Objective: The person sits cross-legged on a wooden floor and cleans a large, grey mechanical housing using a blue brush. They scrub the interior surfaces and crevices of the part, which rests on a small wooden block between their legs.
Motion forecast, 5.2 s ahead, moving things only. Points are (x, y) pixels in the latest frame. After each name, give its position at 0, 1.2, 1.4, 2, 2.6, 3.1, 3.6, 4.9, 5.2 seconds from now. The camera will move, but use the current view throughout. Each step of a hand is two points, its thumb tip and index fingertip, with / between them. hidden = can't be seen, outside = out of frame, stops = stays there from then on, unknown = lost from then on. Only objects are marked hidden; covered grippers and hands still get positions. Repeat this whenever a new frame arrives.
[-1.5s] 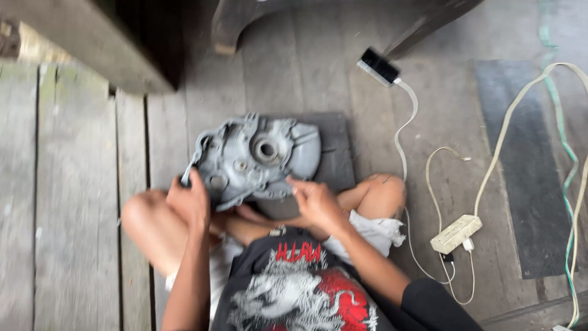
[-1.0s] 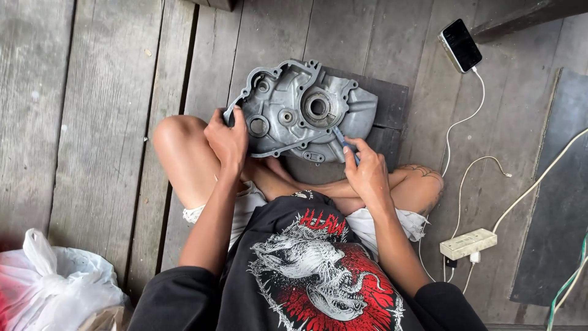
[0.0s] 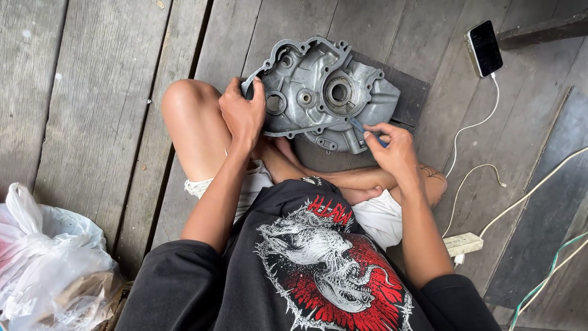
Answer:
blue brush: (375, 137) (347, 124) (348, 127) (347, 121) (356, 120) (335, 117) (351, 114) (318, 86) (319, 80)
left hand: (256, 80)/(251, 87) (256, 81)/(252, 87) (255, 81)/(251, 88) (255, 81)/(250, 89) (256, 80)/(250, 92) (257, 80)/(250, 94) (256, 80)/(250, 95) (242, 76)/(253, 91) (244, 76)/(254, 93)
right hand: (368, 138)/(363, 132) (340, 126)/(338, 120) (342, 127)/(341, 122) (337, 121)/(336, 120) (339, 120)/(342, 120) (322, 123)/(322, 119) (331, 121)/(331, 113) (305, 89)/(304, 85) (302, 81)/(301, 78)

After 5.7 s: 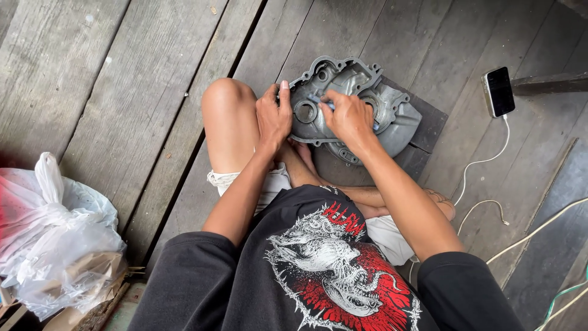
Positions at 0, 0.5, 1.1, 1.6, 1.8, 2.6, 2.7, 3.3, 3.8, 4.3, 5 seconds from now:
blue brush: (338, 109) (340, 115) (356, 122) (358, 117) (362, 114) (350, 110) (354, 110) (382, 108) (375, 115) (366, 127) (363, 117)
right hand: (324, 104)/(324, 101) (337, 115)/(337, 114) (342, 119)/(342, 120) (343, 114)/(342, 116) (344, 109)/(346, 110) (339, 114)/(344, 115) (350, 112)/(356, 109) (381, 107)/(383, 102) (368, 112)/(369, 108) (359, 126)/(356, 122) (363, 114)/(362, 111)

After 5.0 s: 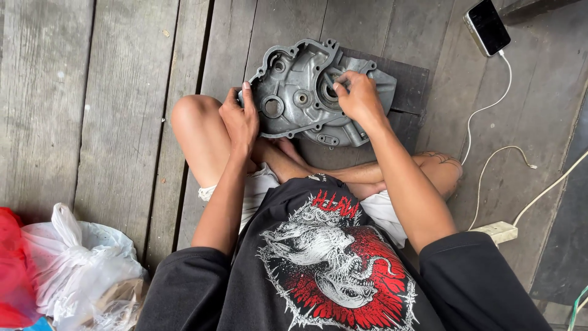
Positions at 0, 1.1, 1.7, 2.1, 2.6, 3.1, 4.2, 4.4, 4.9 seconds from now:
blue brush: (338, 90) (336, 119) (351, 92) (384, 75) (380, 105) (364, 119) (363, 136) (347, 141) (368, 132)
right hand: (337, 88)/(336, 85) (329, 87)/(324, 83) (345, 99)/(335, 99) (370, 83)/(370, 87) (375, 107)/(367, 101) (360, 115)/(358, 104) (358, 134)/(354, 124) (341, 137)/(335, 130) (356, 133)/(350, 129)

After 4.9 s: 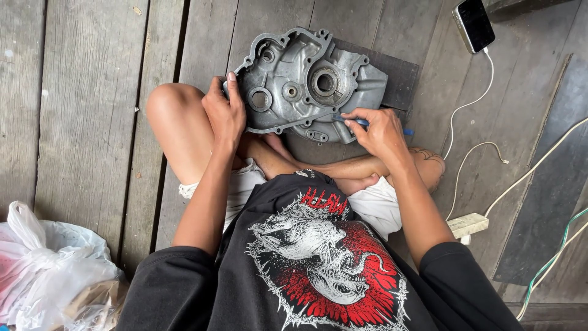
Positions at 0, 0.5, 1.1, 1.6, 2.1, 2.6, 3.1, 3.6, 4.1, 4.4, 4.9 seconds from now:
grey metal engine housing: (308, 85) (308, 83) (307, 82) (304, 87) (303, 86) (295, 92) (297, 91) stops
blue brush: (365, 123) (375, 109) (354, 111) (366, 114) (379, 118) (374, 122) (359, 130) (369, 129) (366, 137) (365, 135) (374, 129)
left hand: (230, 75)/(234, 88) (229, 73)/(233, 86) (227, 71)/(231, 86) (225, 76)/(226, 90) stops
right hand: (352, 124)/(346, 119) (356, 116)/(354, 113) (330, 123)/(330, 121) (341, 119)/(340, 116) (353, 119)/(352, 118) (350, 117)/(345, 114) (351, 125)/(346, 120) (355, 124)/(350, 119) (355, 131)/(349, 126) (356, 129)/(350, 124) (361, 122)/(356, 117)

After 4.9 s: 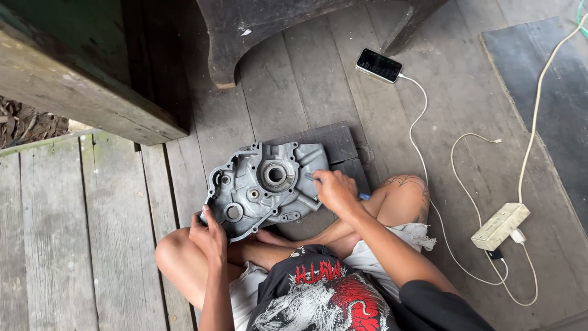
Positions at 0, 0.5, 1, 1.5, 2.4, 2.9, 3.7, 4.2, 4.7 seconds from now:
blue brush: (333, 185) (335, 191) (335, 181) (343, 178) (345, 180) (342, 182) (341, 179) (340, 185) (321, 188)
right hand: (317, 186)/(315, 184) (319, 191)/(314, 189) (320, 182)/(316, 178) (322, 178)/(319, 178) (331, 182)/(327, 179) (329, 183)/(326, 178) (331, 180)/(327, 176) (332, 189)/(328, 185) (319, 191)/(312, 188)

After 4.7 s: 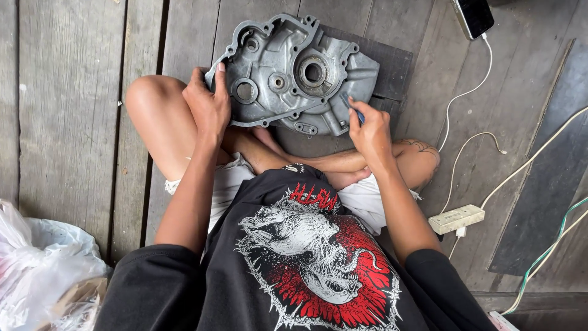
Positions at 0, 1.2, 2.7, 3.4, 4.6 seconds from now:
blue brush: (357, 112) (362, 129) (364, 114) (366, 109) (368, 124)
right hand: (353, 115)/(347, 107) (358, 129)/(356, 120) (359, 117)/(355, 110) (362, 108)/(359, 103) (364, 119)/(361, 114)

